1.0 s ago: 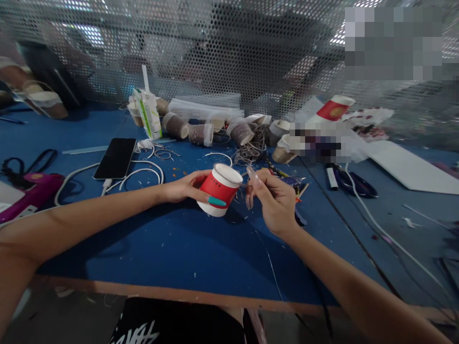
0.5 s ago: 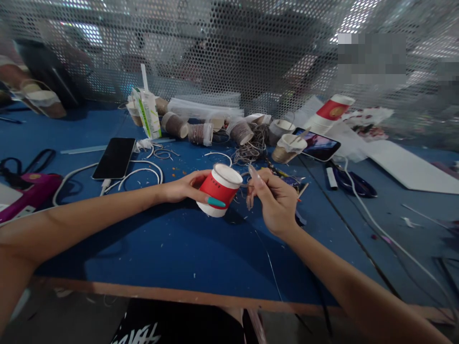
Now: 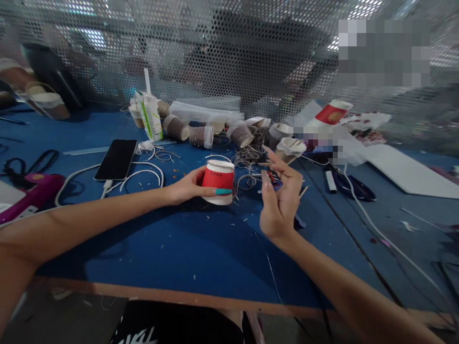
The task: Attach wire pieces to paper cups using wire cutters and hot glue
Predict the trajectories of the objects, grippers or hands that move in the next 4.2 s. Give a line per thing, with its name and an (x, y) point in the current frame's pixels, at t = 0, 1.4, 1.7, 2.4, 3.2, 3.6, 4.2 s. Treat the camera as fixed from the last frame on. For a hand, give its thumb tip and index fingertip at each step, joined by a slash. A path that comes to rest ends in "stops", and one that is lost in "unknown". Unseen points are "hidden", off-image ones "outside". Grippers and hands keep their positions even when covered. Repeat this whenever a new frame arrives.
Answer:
red and white paper cup: (219, 182) (217, 179) (215, 182) (217, 178) (213, 173) stops
blue hot glue gun: (298, 219) (298, 219) (298, 219) (285, 193) (266, 172) (273, 179) (267, 189)
piece of twine-like wire: (239, 184) (240, 183) (236, 185) (235, 188) (234, 185) (232, 188) (231, 191)
left hand: (219, 193)/(224, 173) (217, 188)/(223, 172) (217, 190)/(219, 174) (218, 185)/(219, 167) (213, 173)/(220, 169) (214, 180)/(222, 170) (217, 184)/(219, 169)
right hand: (265, 181)/(263, 167) (263, 175)/(263, 176) (234, 190)/(248, 176) (269, 208)/(299, 202) (259, 180)/(264, 178) (246, 185)/(249, 184) (247, 191)/(246, 194)

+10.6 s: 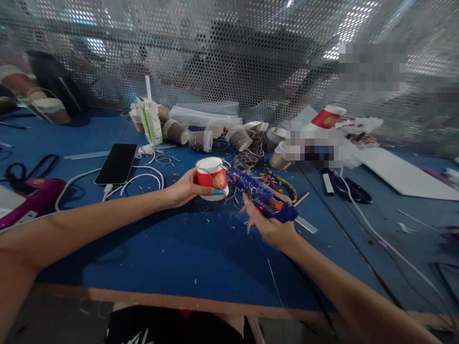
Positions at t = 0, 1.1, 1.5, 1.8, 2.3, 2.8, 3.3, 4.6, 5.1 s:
blue hot glue gun: (263, 196) (260, 192) (261, 192) (261, 196) (251, 184) (255, 175) (278, 187) hidden (264, 196)
left hand: (217, 195)/(219, 172) (211, 195)/(219, 173) (211, 196)/(218, 173) (212, 194)/(219, 171) (217, 193)/(216, 171) (212, 191)/(218, 172) (205, 188)/(218, 172) (210, 191)/(217, 169) (212, 191)/(217, 168)
right hand: (243, 198)/(249, 206) (242, 197)/(245, 202) (242, 197)/(245, 202) (242, 200)/(252, 210) (249, 193)/(260, 186) (247, 181)/(259, 181) (254, 192)/(253, 207) unknown

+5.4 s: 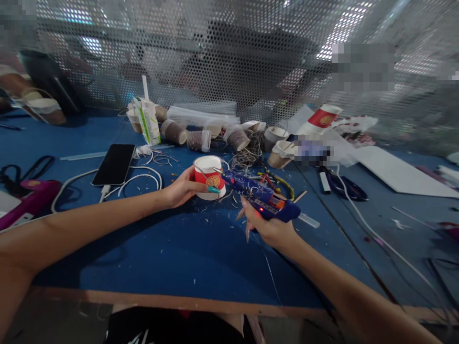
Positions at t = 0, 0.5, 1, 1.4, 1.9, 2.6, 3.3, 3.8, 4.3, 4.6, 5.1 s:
red and white paper cup: (209, 178) (209, 176) (210, 175) (209, 176) (211, 178) (202, 136) (217, 185) (216, 190) (215, 188) (214, 188) (214, 185)
blue hot glue gun: (261, 195) (252, 183) (248, 200) stops
piece of twine-like wire: (227, 195) (225, 196) (227, 192) (231, 190) (233, 193) (244, 91) (240, 182) (243, 175) (245, 180) (244, 179) (233, 191)
left hand: (211, 191)/(216, 169) (211, 187)/(212, 167) (211, 185)/(211, 166) (212, 186)/(212, 168) (213, 190)/(213, 169) (206, 147)/(208, 128) (218, 195)/(224, 174) (215, 202)/(219, 175) (216, 200)/(221, 174) (217, 199)/(219, 173) (220, 199)/(215, 173)
right hand: (237, 198)/(239, 203) (253, 191)/(258, 184) (231, 206)/(239, 167) (227, 202)/(237, 204) (241, 204)/(247, 217) (272, 74)/(266, 102) (252, 181)/(267, 195) (266, 164)/(261, 180) (270, 162)/(268, 180) (256, 163)/(258, 179) (253, 198)/(228, 186)

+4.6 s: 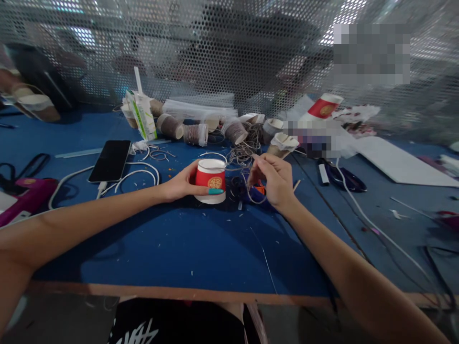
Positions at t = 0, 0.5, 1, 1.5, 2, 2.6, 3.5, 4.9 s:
piece of twine-like wire: (241, 172) (230, 184) (231, 185) (229, 185) (231, 185) (235, 183) (240, 181) (235, 185)
right hand: (253, 156)/(255, 172) (249, 191)/(224, 179) (255, 180)/(241, 198) (246, 183)/(234, 202) (253, 179)/(242, 200) (259, 177)/(247, 200) (268, 175)/(254, 197) (258, 185)/(239, 203)

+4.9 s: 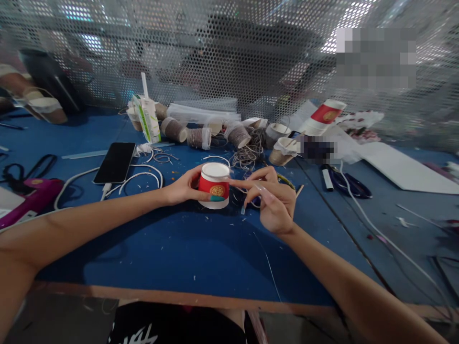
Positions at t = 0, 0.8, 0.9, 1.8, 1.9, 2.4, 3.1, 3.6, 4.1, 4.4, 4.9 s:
piece of twine-like wire: (238, 189) (242, 185) (243, 185) (242, 184) (242, 184) (242, 186) (242, 188) (245, 185) (235, 179) stops
left hand: (214, 200)/(222, 172) (210, 198)/(220, 172) (210, 198)/(220, 172) (207, 197)/(220, 172) (207, 196)/(220, 172) (206, 198)/(221, 172) (208, 198)/(222, 172) (209, 197)/(221, 172) (217, 195)/(219, 168) (219, 193)/(219, 167) (220, 193)/(216, 169)
right hand: (262, 190)/(242, 207) (276, 178)/(257, 201) (278, 176)/(258, 200) (275, 179)/(256, 202) (276, 179)/(256, 200) (274, 179)/(254, 203) (274, 182)/(256, 206) (285, 173)/(262, 189) unknown

